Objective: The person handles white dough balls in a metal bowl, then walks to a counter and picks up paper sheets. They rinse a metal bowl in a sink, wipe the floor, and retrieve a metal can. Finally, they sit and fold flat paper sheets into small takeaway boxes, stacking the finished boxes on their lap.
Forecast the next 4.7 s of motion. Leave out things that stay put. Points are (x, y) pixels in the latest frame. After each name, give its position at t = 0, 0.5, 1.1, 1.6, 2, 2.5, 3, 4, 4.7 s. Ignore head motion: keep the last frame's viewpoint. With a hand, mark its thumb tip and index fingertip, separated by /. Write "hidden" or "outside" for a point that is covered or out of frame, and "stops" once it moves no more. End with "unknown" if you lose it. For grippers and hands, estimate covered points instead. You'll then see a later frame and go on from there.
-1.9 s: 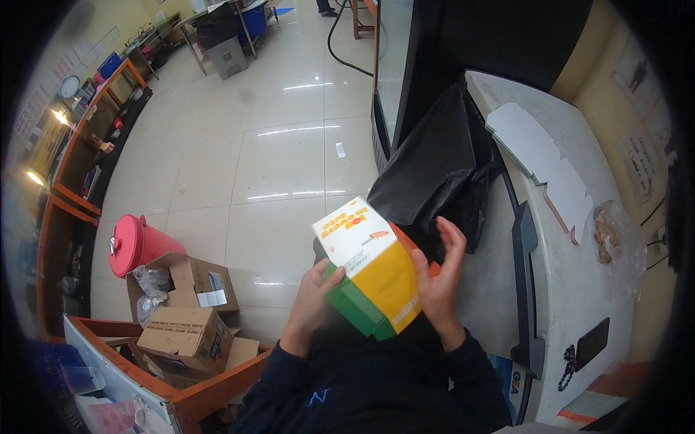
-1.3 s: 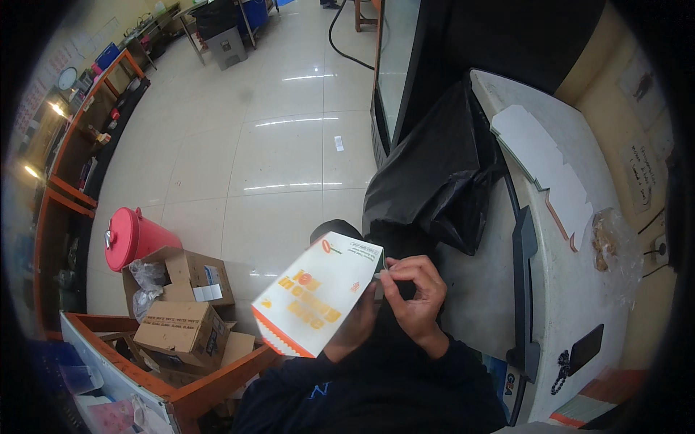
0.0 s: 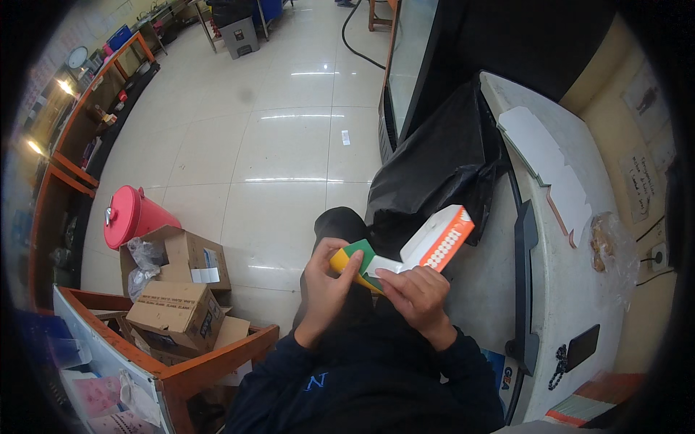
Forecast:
folded yellow takeaway box: (400, 260) (403, 263) (397, 253) (386, 274) (379, 239) (367, 289) (383, 247) (366, 246) (381, 230)
left hand: (357, 252)/(355, 254) (380, 275)/(379, 271) (385, 285)/(384, 282) (364, 281)/(362, 267) (371, 265)/(367, 245) (370, 273)/(367, 266) (381, 276)/(381, 265) (380, 276)/(373, 271) (397, 279)/(402, 268)
right hand: (383, 285)/(382, 272) (395, 290)/(395, 284) (398, 289)/(399, 276) (435, 243)/(455, 224) (390, 283)/(395, 273) (401, 262)/(403, 257) (403, 275)/(413, 270) (404, 269)/(409, 270) (407, 278)/(429, 258)

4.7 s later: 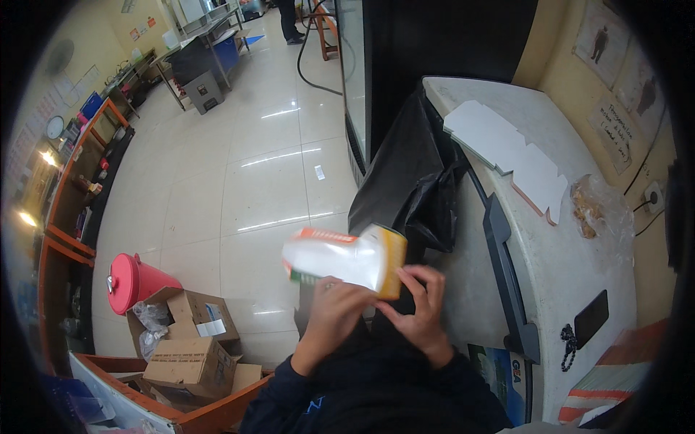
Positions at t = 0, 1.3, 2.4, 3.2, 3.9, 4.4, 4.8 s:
folded yellow takeaway box: (347, 260) (396, 190) hidden hidden hidden hidden hidden
stack of flat box sheets: (508, 155) (512, 155) (308, 347) (348, 339) (342, 343) (332, 340) (338, 343)
left hand: (370, 303)/(371, 291) (353, 198)/(338, 185) (267, 332)/(289, 311) (362, 358)/(339, 312) (350, 371)/(334, 296) (331, 375)/(310, 301) (343, 380)/(319, 316)
right hand: (379, 300)/(393, 278) (469, 150)/(470, 130) (337, 384)/(320, 370) (354, 343)/(354, 332) (350, 323)/(350, 295) (362, 297)/(351, 285) (357, 321)/(336, 303)

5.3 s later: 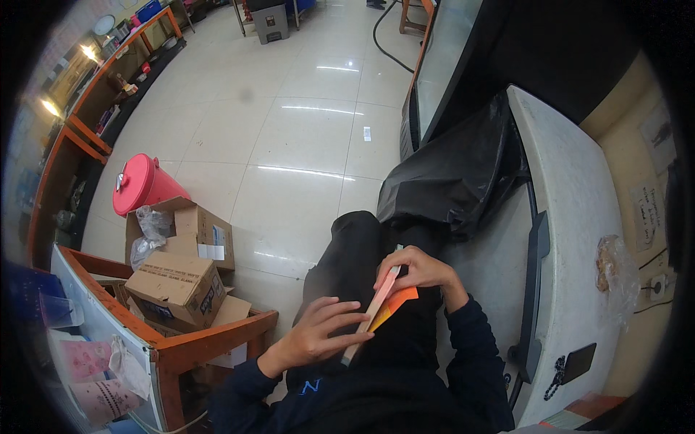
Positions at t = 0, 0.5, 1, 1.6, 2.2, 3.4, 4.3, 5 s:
stack of flat box sheets: (378, 304) (363, 303) (369, 303) (377, 298) (401, 276) (443, 298) stops
printed takeaway box sheet: hidden hidden hidden hidden hidden (300, 235) (380, 303) (375, 301)
left hand: (355, 341)/(365, 335) (345, 293)/(345, 271) (347, 293)/(355, 292) (359, 340)/(353, 321) (344, 335)/(337, 327) (256, 265)/(247, 277) (352, 288)/(353, 282) (344, 295)/(349, 288)
right hand: (387, 296)/(375, 282) (367, 295)/(366, 263) (377, 300)/(378, 274) (384, 295)/(378, 276) (427, 259)/(426, 250) (375, 255)/(390, 231) (357, 270)/(363, 264) (350, 269)/(356, 262)

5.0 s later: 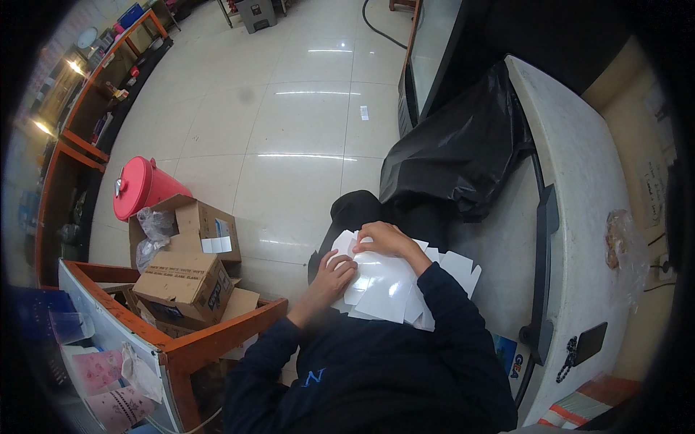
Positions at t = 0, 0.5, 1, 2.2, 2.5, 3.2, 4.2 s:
printed takeaway box sheet: (382, 284) (379, 282) (431, 253) (394, 302) (401, 309) (406, 268) (384, 249)
left hand: (350, 279)/(354, 273) (348, 275)/(350, 272) (325, 263)/(317, 262) (357, 269)/(364, 281) (376, 284)/(382, 289) (306, 240)/(306, 251) (197, 250)/(192, 252)
right hand: (355, 252)/(360, 245) (356, 244)/(360, 237) (435, 169)/(442, 181) (393, 279)/(385, 274) (405, 300)/(394, 300) (434, 232)/(435, 218) (406, 213)/(403, 202)

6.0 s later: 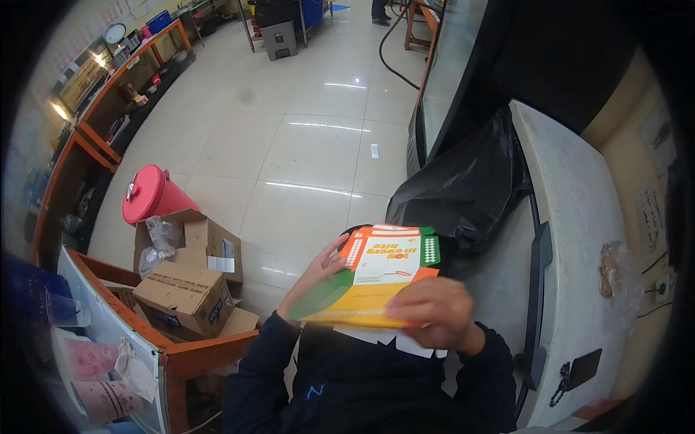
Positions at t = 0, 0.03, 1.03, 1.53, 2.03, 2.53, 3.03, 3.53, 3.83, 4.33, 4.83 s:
printed takeaway box sheet: (375, 280) (375, 282) (307, 279) (314, 291) (327, 289) (322, 283) (375, 304) (466, 331) (480, 301) (367, 260) (352, 187)
printed takeaway box sheet: hidden hidden (449, 179) (401, 315) (400, 313) (400, 313) (400, 313) hidden hidden hidden hidden
printed takeaway box sheet: hidden hidden hidden hidden hidden hidden (305, 280) (364, 272) (367, 292) (422, 297) (422, 297)
left hand: (342, 254)/(350, 239) (344, 257)/(347, 237) (292, 234)/(288, 222) (319, 268)/(327, 266) (356, 316)/(341, 284) (330, 304)/(329, 287) (287, 287)/(290, 284) (275, 259)/(287, 269) (336, 268)/(333, 266) (342, 281)/(353, 263) (369, 280)/(369, 270)
right hand: (398, 311)/(398, 306) (407, 306)/(410, 302) (528, 172)/(544, 161) (352, 316)/(348, 286) (358, 322)/(358, 298) (331, 316)/(330, 298) (335, 306)/(337, 294) (477, 293)/(486, 287) (508, 250)/(517, 250) (374, 309)/(381, 304) (397, 277)/(395, 277)

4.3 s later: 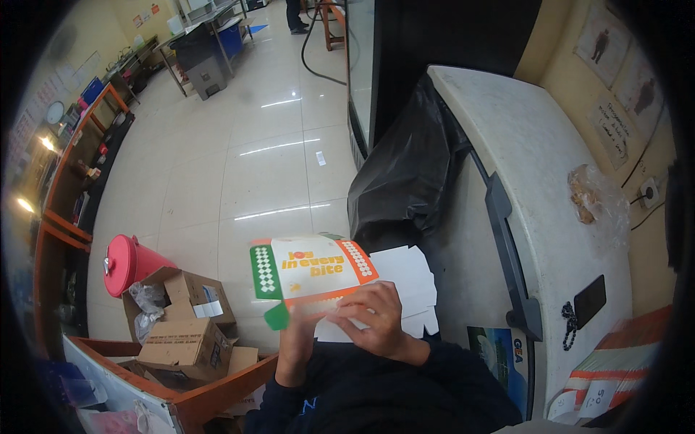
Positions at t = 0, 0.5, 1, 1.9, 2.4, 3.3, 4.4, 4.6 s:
printed takeaway box sheet: (313, 273) (283, 209) (337, 191) (332, 243) (334, 245) (336, 246) (375, 287) (366, 284)
left hand: (295, 300)/(307, 279) (327, 290)/(326, 281) (334, 284)/(336, 279) (331, 289)/(330, 282) (335, 292)/(335, 291) (333, 293)/(325, 285) (329, 267)/(327, 263) (317, 262)/(316, 260)
right hand: (332, 317)/(336, 311) (351, 280)/(351, 281) (463, 223)/(459, 226) (442, 292)/(441, 289) (441, 300)/(446, 294) (448, 302)/(451, 297) (365, 249)/(369, 237) (362, 256)/(365, 246)

